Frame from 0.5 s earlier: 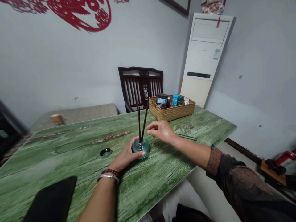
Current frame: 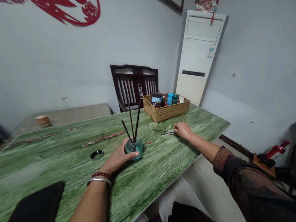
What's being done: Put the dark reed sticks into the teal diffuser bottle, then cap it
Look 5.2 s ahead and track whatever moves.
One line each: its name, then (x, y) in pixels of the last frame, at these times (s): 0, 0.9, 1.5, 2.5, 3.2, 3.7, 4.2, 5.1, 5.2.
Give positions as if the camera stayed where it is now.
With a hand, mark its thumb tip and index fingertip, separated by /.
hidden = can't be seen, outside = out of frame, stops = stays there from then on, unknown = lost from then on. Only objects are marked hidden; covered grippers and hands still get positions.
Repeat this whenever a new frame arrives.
teal glass diffuser bottle: (134, 149) (134, 149) (134, 149) (134, 149) (134, 149) (134, 149) (135, 150) (132, 125) (131, 123)
dark reed stick: (170, 132) (167, 104) (136, 116) (126, 125) (126, 125) (126, 125) (125, 125) hidden hidden
dark reed stick: (171, 134) (171, 134) (171, 134) (171, 135) (155, 107) (136, 117) (145, 121) hidden hidden
bunch of dark reed sticks: (134, 124) (134, 124) (134, 124) (134, 124) (134, 124) (134, 124) (134, 123) (128, 105) (127, 104)
left hand: (139, 153)/(137, 140) (139, 153)/(137, 140) (139, 153)/(137, 139) (139, 153)/(136, 140) (139, 153)/(137, 140) (139, 154)/(137, 140) (138, 155)/(136, 141) (135, 126)/(129, 121) (135, 124)/(128, 119)
right hand: (176, 129)/(175, 131) (162, 114)/(162, 113) (131, 130)/(134, 129) (177, 135)/(177, 136) (147, 118)/(149, 117) (134, 131)/(135, 131) (146, 139)/(145, 139) (147, 144)/(146, 145) (146, 144)/(146, 145)

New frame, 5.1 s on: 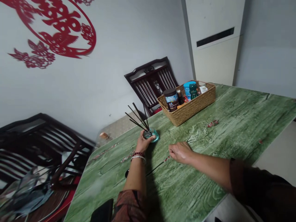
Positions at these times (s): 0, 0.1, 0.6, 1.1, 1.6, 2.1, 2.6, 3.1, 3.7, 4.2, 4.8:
teal glass diffuser bottle: (152, 136) (151, 133) (150, 133) (150, 133) (150, 133) (155, 146) (161, 164) (162, 162) (160, 166) (162, 162) (160, 162)
black and silver ring cap: (127, 173) (127, 173) (127, 173) (127, 173) (127, 173) (127, 173) (127, 173) (127, 173) (127, 173) (132, 168) (154, 158)
bunch of dark reed sticks: (140, 120) (140, 117) (139, 117) (139, 117) (139, 117) (142, 127) (146, 139) (142, 128) (193, 132) (200, 137) (200, 137)
left hand: (156, 136)/(149, 131) (155, 133)/(148, 128) (141, 154)/(137, 144) (142, 166)/(133, 150) (137, 141)/(134, 138) unknown
right hand: (171, 154)/(171, 154) (171, 154)/(171, 154) (172, 150)/(169, 147) (163, 151)/(155, 133) (165, 144)/(163, 141) (160, 145)/(163, 141) (147, 158)/(148, 149) (139, 132)/(144, 137) (195, 135)/(198, 130) (170, 172)/(163, 147) (158, 178)/(156, 154)

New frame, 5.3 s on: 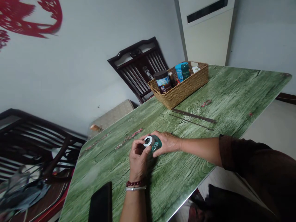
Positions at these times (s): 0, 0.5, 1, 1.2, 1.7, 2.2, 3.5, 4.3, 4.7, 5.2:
black and silver ring cap: (148, 141) (148, 142) (141, 141) (148, 142) (148, 142) (148, 142) (147, 143) (148, 143) (142, 143) (148, 142)
left hand: (151, 146)/(145, 144) (154, 144)/(147, 139) (147, 142)/(142, 135) (151, 145)/(148, 136) (153, 144)/(151, 135) (154, 143)/(151, 135) (154, 144)/(149, 138) (150, 148)/(150, 135) (147, 144)/(144, 136) (151, 146)/(151, 136)

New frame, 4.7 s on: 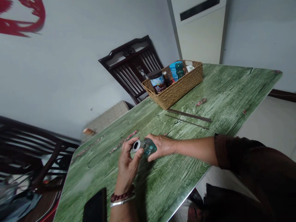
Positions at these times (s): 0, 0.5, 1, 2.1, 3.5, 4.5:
black and silver ring cap: (136, 146) (142, 145) stops
left hand: (141, 147)/(138, 139) (146, 148)/(146, 138) (147, 149)/(146, 140) (147, 150)/(148, 137) (148, 149)/(147, 138) (152, 146)/(144, 141)

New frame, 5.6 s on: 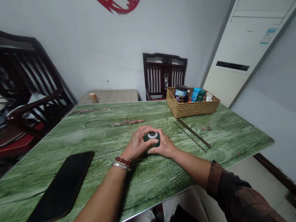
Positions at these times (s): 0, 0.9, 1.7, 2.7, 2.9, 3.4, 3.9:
left hand: (157, 140)/(157, 133) (156, 138)/(154, 131) (160, 140)/(162, 132) (136, 150)/(126, 163) (142, 152)/(129, 165) (142, 145)/(131, 156) (154, 135)/(156, 124)
right hand: (147, 154)/(152, 132) (147, 152)/(152, 132) (146, 151)/(150, 133) (179, 130)/(185, 141) (173, 142)/(180, 152) (169, 143)/(175, 149) (147, 148)/(153, 131)

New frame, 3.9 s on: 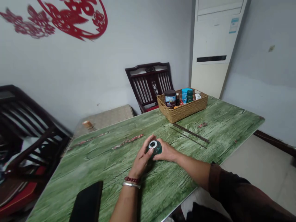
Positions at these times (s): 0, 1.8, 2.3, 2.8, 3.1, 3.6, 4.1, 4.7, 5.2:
black and silver ring cap: (153, 144) (153, 145) (138, 143) (133, 159) stops
dark reed stick: hidden hidden hidden hidden hidden (187, 130) (183, 131) (158, 121) (143, 131)
left hand: (154, 149)/(154, 137) (140, 146)/(142, 136) (145, 146)/(137, 141) (137, 162)/(136, 155) (147, 151)/(142, 138) (159, 155)/(154, 140) stops
right hand: (152, 161)/(154, 144) (154, 161)/(153, 144) (153, 161)/(154, 144) (153, 161)/(154, 144) (152, 161)/(153, 140) (186, 137)/(186, 135) (178, 131)/(178, 130) (152, 128)/(156, 125) (163, 131)/(163, 131)

